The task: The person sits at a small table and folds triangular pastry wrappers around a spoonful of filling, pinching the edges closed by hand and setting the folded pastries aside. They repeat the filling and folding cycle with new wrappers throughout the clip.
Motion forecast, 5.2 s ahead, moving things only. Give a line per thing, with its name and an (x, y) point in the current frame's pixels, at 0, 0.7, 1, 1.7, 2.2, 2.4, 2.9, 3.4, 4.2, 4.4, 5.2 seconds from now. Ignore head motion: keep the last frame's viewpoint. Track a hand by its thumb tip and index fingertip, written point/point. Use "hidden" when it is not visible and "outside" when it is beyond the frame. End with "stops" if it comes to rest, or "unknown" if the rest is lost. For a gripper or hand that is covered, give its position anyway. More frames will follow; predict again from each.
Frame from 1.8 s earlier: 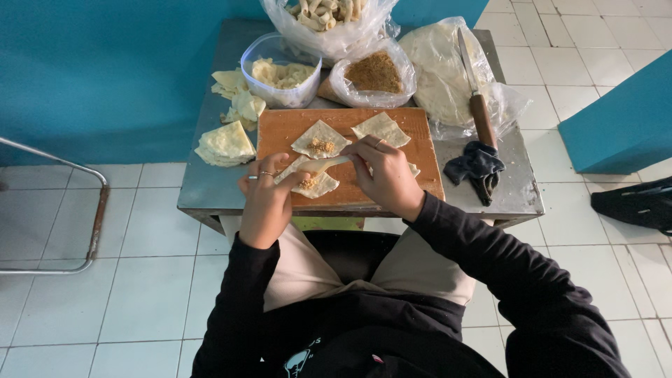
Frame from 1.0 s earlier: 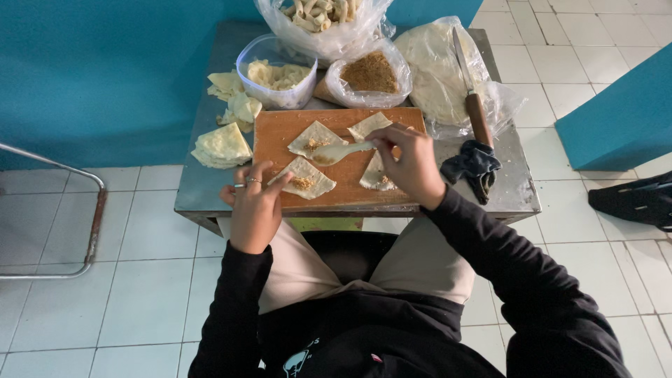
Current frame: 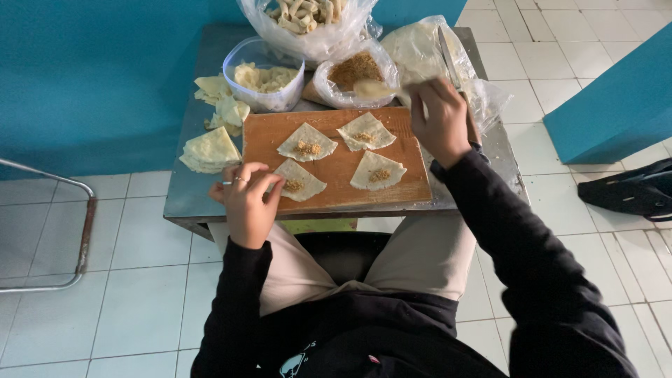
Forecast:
white plastic spoon: (384, 90) (381, 80) (388, 114) (381, 111) (365, 89) (376, 82) (389, 122) (382, 103) (357, 88) stops
left hand: (282, 182)/(278, 183) (283, 189)/(281, 187) (283, 190)/(278, 191) (279, 190)/(276, 187) (273, 192)/(276, 188) (274, 192)/(278, 187) (270, 193)/(277, 186) (252, 184)/(259, 177) (285, 149)/(279, 144) (281, 156)/(279, 150) (260, 184)/(260, 180)
right hand: (417, 95)/(409, 90) (415, 76)/(408, 72) (421, 108)/(415, 105) (418, 114)/(407, 107) (390, 82)/(385, 78) (408, 79)/(402, 76) (420, 122)/(411, 116) (417, 105)/(408, 98) (346, 132)/(340, 139) (319, 110)/(312, 109) (273, 88)/(273, 70)

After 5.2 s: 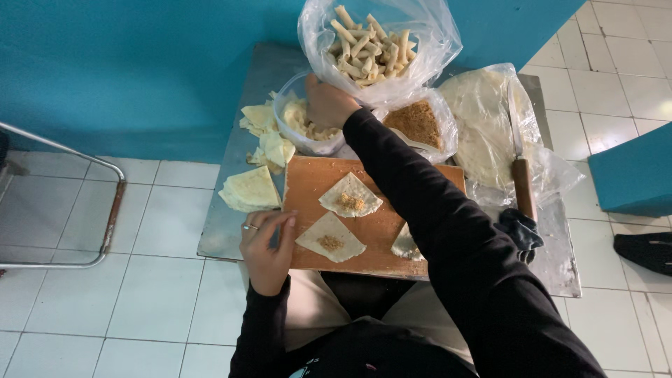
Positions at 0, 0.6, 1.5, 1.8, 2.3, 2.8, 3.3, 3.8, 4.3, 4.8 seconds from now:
left hand: (291, 218)/(292, 214) (312, 212)/(316, 197) (322, 213)/(326, 199) (324, 214)/(326, 199) (326, 216)/(327, 200) (325, 216)/(326, 200) (325, 217)/(326, 200) (324, 217)/(325, 200) (313, 238)/(317, 225) (318, 235)/(320, 224)
right hand: (314, 106)/(316, 88) (365, 160)/(354, 143) (371, 181)/(355, 170) (370, 184)/(359, 173) (368, 182)/(359, 170) (365, 181)/(348, 175) (365, 180)/(352, 173) (369, 185)/(356, 171) (360, 226)/(331, 215) (365, 217)/(341, 213)

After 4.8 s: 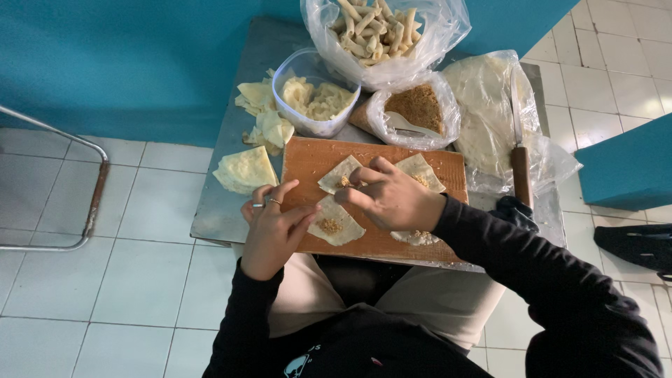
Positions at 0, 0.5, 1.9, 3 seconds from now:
left hand: (313, 220)/(315, 209) (311, 221)/(313, 212) (310, 220)/(312, 211) (357, 233)/(355, 216)
right hand: (362, 203)/(337, 198) (365, 203)/(340, 194) (364, 207)/(339, 195) (439, 183)/(417, 157)

